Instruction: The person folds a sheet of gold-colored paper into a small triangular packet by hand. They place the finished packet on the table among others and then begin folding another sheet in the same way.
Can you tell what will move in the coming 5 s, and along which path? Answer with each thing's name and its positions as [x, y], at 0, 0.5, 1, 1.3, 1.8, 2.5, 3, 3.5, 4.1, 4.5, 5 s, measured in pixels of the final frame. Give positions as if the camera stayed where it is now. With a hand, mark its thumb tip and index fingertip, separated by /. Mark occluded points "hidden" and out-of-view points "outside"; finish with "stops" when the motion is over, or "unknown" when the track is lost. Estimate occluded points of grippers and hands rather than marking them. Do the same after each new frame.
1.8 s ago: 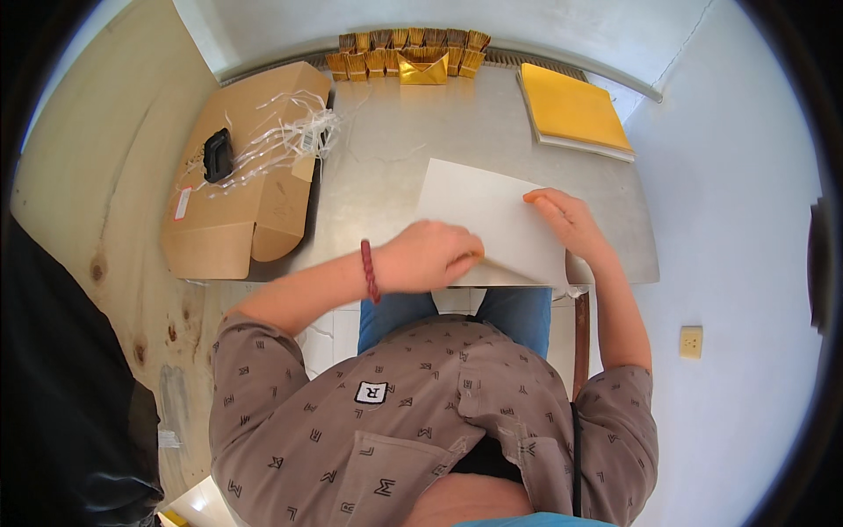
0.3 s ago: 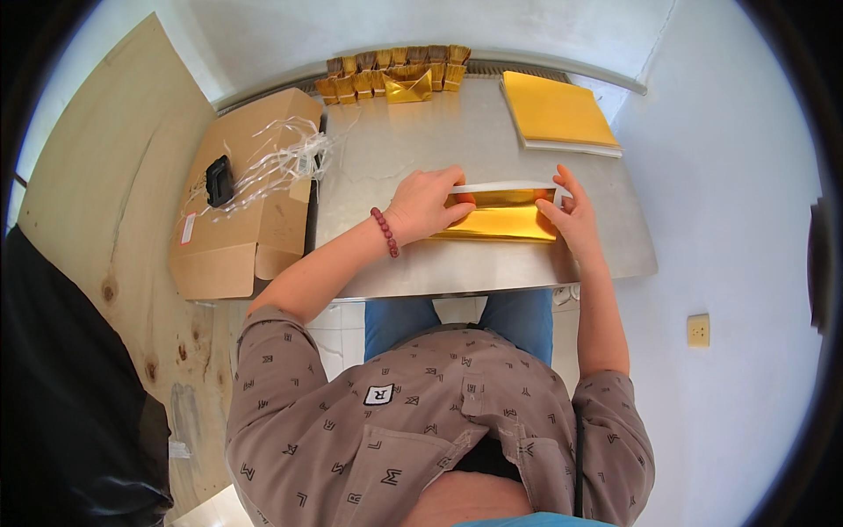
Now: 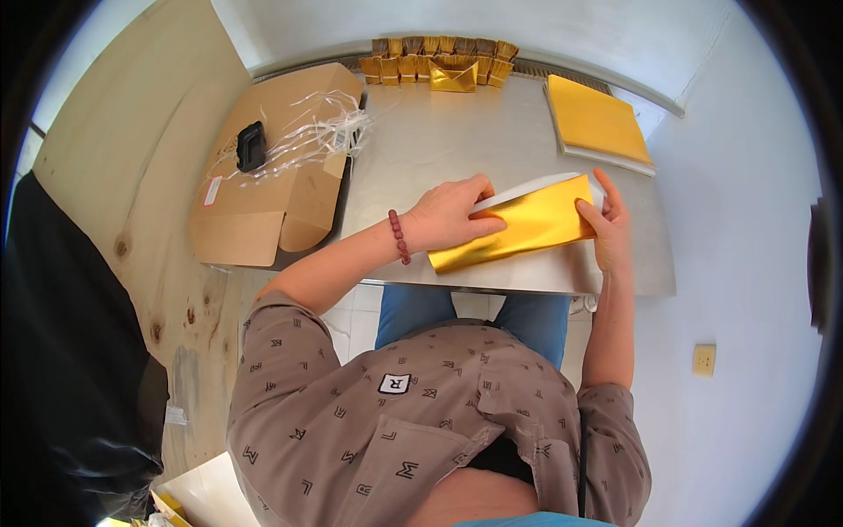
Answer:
gold foil paper sheet with white back: [514, 223] [496, 245] [487, 242] [496, 242] [481, 240] [482, 247] [483, 248] [480, 248] [495, 226] [505, 235] [515, 233]
left hand: [499, 224]/[484, 193] [518, 214]/[515, 177] [518, 185]/[515, 186] [515, 182]/[519, 170] [507, 178]/[507, 165] [510, 179]/[515, 172] [508, 180]/[513, 174] [507, 179]/[513, 174] [480, 137]/[483, 136] [481, 136]/[486, 135] [493, 148]/[491, 145]
right hand: [579, 202]/[594, 171] [558, 202]/[568, 160] [557, 191]/[553, 182] [555, 192]/[553, 186] [541, 193]/[543, 182] [535, 193]/[534, 185] [535, 194]/[536, 186] [533, 195]/[535, 188] [555, 173]/[551, 167] [570, 163]/[566, 170] [586, 160]/[568, 174]

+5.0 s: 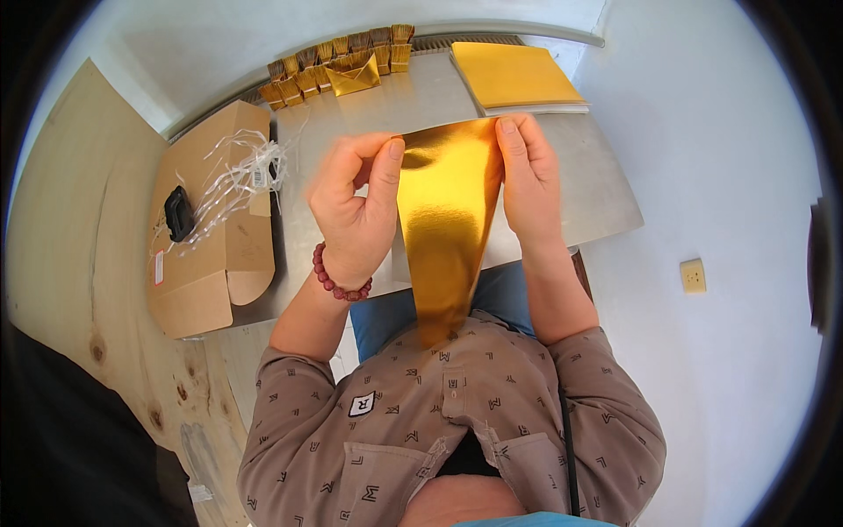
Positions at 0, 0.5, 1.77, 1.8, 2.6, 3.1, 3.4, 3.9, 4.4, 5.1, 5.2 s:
gold foil paper sheet with white back: [447, 221] [445, 216] [434, 239] [433, 241] [430, 244] [433, 241] [433, 242] [433, 236] [440, 206] [438, 199] [435, 207]
left hand: [394, 143]/[393, 140] [383, 132]/[392, 136] [419, 141]/[414, 142] [424, 143]/[419, 142] [436, 165]/[429, 160] [437, 166]/[430, 161] [439, 167]/[432, 161] [440, 164]/[434, 159] [407, 183]/[407, 179] [372, 190]/[370, 198] [380, 191]/[376, 200]
right hand: [502, 121]/[488, 141] [487, 129]/[497, 144] [479, 135]/[481, 115] [467, 141]/[467, 123] [457, 146]/[459, 140] [458, 147]/[462, 143] [459, 146]/[462, 143] [462, 147]/[464, 145] [501, 109]/[501, 104] [519, 124]/[516, 126] [501, 142]/[500, 145]

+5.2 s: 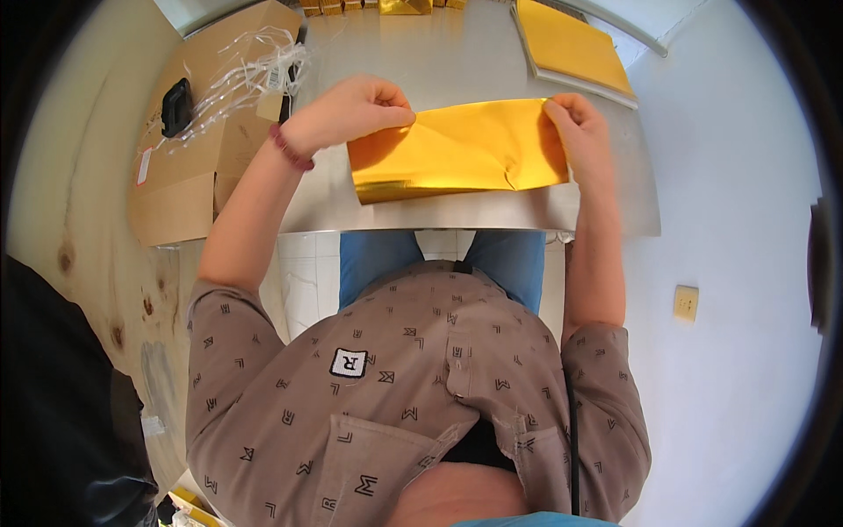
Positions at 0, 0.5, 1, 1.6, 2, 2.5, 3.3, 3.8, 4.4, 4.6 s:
gold foil paper sheet with white back: [464, 149] [459, 157] [456, 160] [456, 157] [455, 153] [454, 153] [452, 152] [452, 154] [441, 155] [444, 153]
left hand: [410, 117]/[402, 126] [412, 131]/[401, 132] [425, 137]/[462, 127] [458, 146]/[453, 135] [463, 170]/[455, 131] [453, 187]/[457, 124] [454, 183]/[460, 124] [456, 188]/[465, 126] [400, 194]/[407, 109] [379, 197]/[370, 111]
right hand: [549, 105]/[546, 107] [527, 123]/[529, 126] [520, 124]/[523, 118] [481, 163]/[520, 120] [475, 182]/[517, 119] [488, 182]/[516, 115] [479, 177]/[492, 126] [478, 147]/[473, 120] stops

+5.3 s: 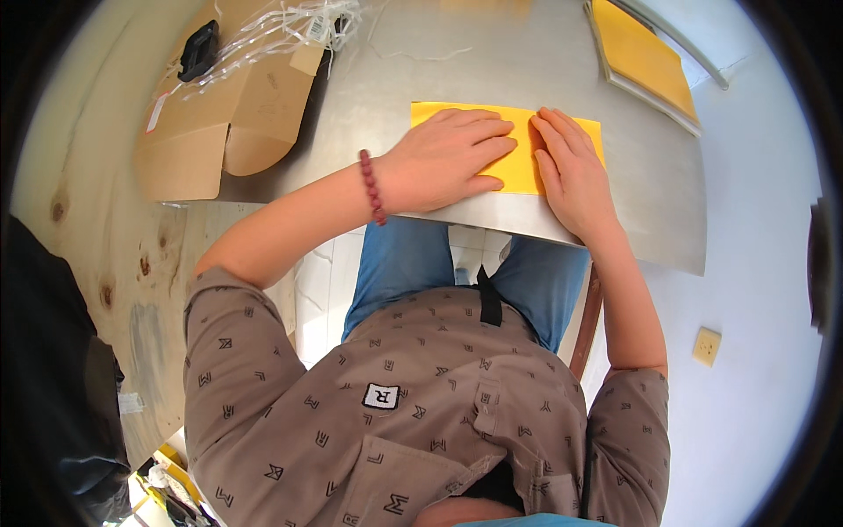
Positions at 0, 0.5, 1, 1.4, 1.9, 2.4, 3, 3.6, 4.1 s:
gold foil paper sheet with white back: [514, 149] [503, 155] [500, 156] [501, 156] [522, 207] [535, 153] [532, 160] [525, 167] [531, 168]
left hand: [489, 180]/[511, 141] [427, 195]/[445, 136] [440, 193]/[442, 143] [438, 206]/[444, 145] [444, 218]/[455, 205] [463, 123]/[455, 87] [471, 150]/[489, 122] [469, 166]/[489, 130] [463, 162]/[488, 125]
right hand: [542, 150]/[539, 120] [553, 162]/[543, 127] [566, 169]/[551, 133] [560, 174]/[551, 138] [595, 243]/[582, 216] [609, 143]/[594, 116] [601, 163]/[592, 138] [517, 170]/[527, 132] [597, 182]/[599, 151]

